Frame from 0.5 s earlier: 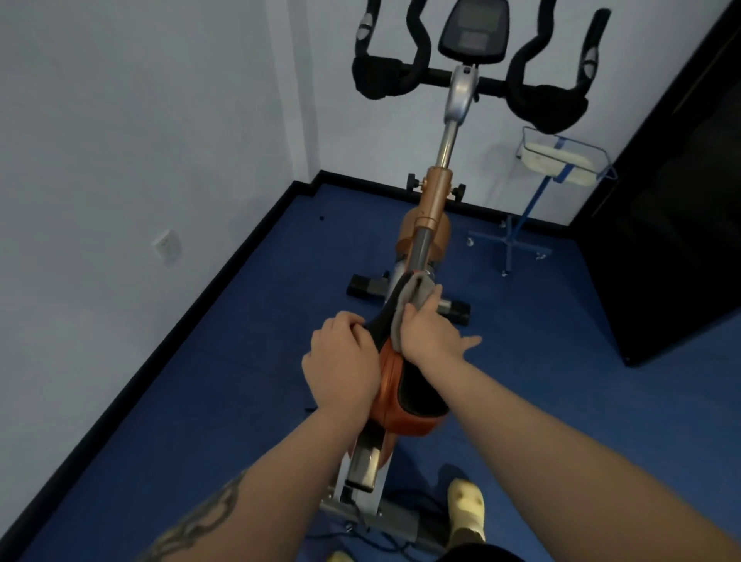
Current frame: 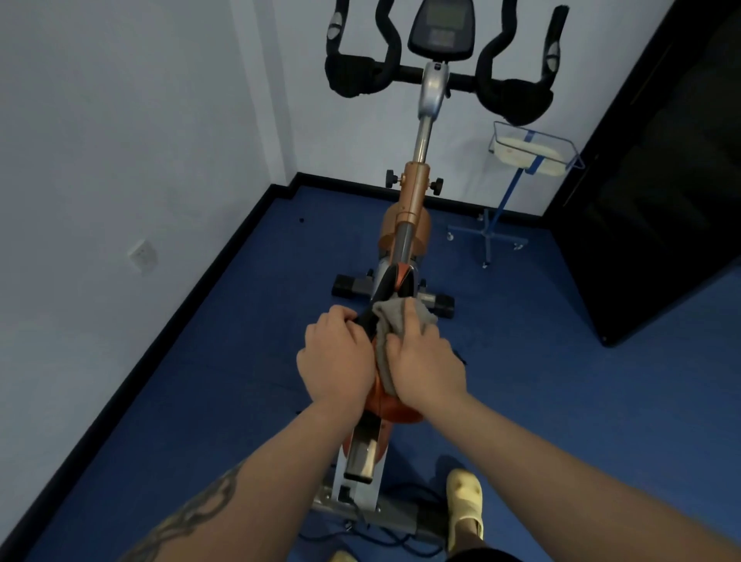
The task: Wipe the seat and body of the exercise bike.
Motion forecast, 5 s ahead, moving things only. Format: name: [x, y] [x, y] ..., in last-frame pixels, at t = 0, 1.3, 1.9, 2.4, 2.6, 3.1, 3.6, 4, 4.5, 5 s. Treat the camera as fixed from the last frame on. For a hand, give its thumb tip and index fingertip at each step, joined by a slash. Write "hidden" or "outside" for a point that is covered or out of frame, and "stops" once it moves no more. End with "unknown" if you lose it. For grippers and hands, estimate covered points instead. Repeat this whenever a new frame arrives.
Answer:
right hand: [393, 330]/[412, 293] [379, 354]/[387, 315] [388, 323]/[396, 291] [387, 346]/[389, 310] [385, 339]/[389, 307] [392, 337]/[394, 303] [387, 328]/[393, 297] [384, 350]/[388, 313] [393, 332]/[399, 298] [383, 342]/[391, 309]

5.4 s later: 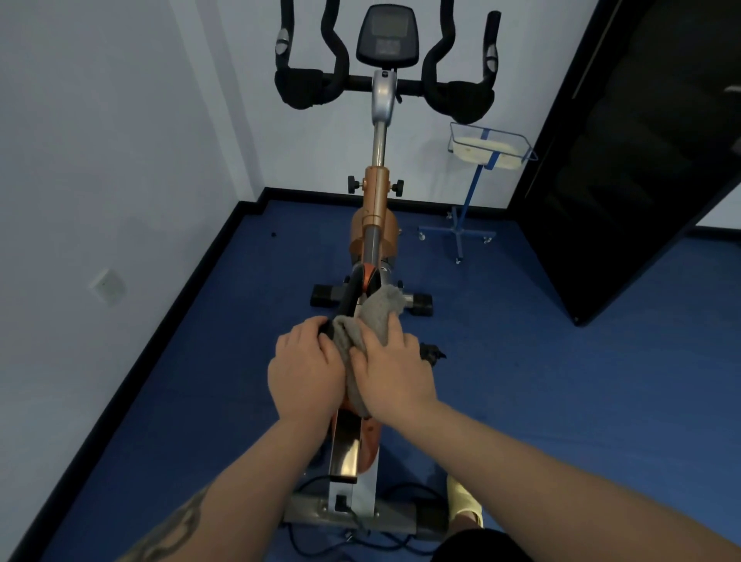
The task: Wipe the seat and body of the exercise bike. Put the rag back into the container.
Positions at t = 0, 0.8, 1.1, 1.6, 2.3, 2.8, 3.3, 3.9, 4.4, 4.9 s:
gray cloth rag: [365, 326] [376, 323] [364, 329] [313, 339] [398, 279] [507, 203] [654, 199] [713, 144] [621, 94] [563, 98]
left hand: [319, 335]/[325, 319] [319, 333]/[325, 317] [315, 333]/[323, 316] [283, 316]/[319, 324] [399, 227]/[412, 236] [514, 142]/[509, 149] [653, 179]/[684, 161] [624, 116]/[619, 121] [563, 73]/[559, 83] [519, 79]/[521, 85]
right hand: [354, 344]/[356, 315] [382, 315]/[384, 311] [372, 331]/[381, 298] [303, 340]/[303, 318] [402, 247]/[426, 244] [559, 167]/[552, 178] [677, 143]/[665, 156] outside/[723, 107] [636, 69]/[634, 75] [569, 82]/[566, 87]

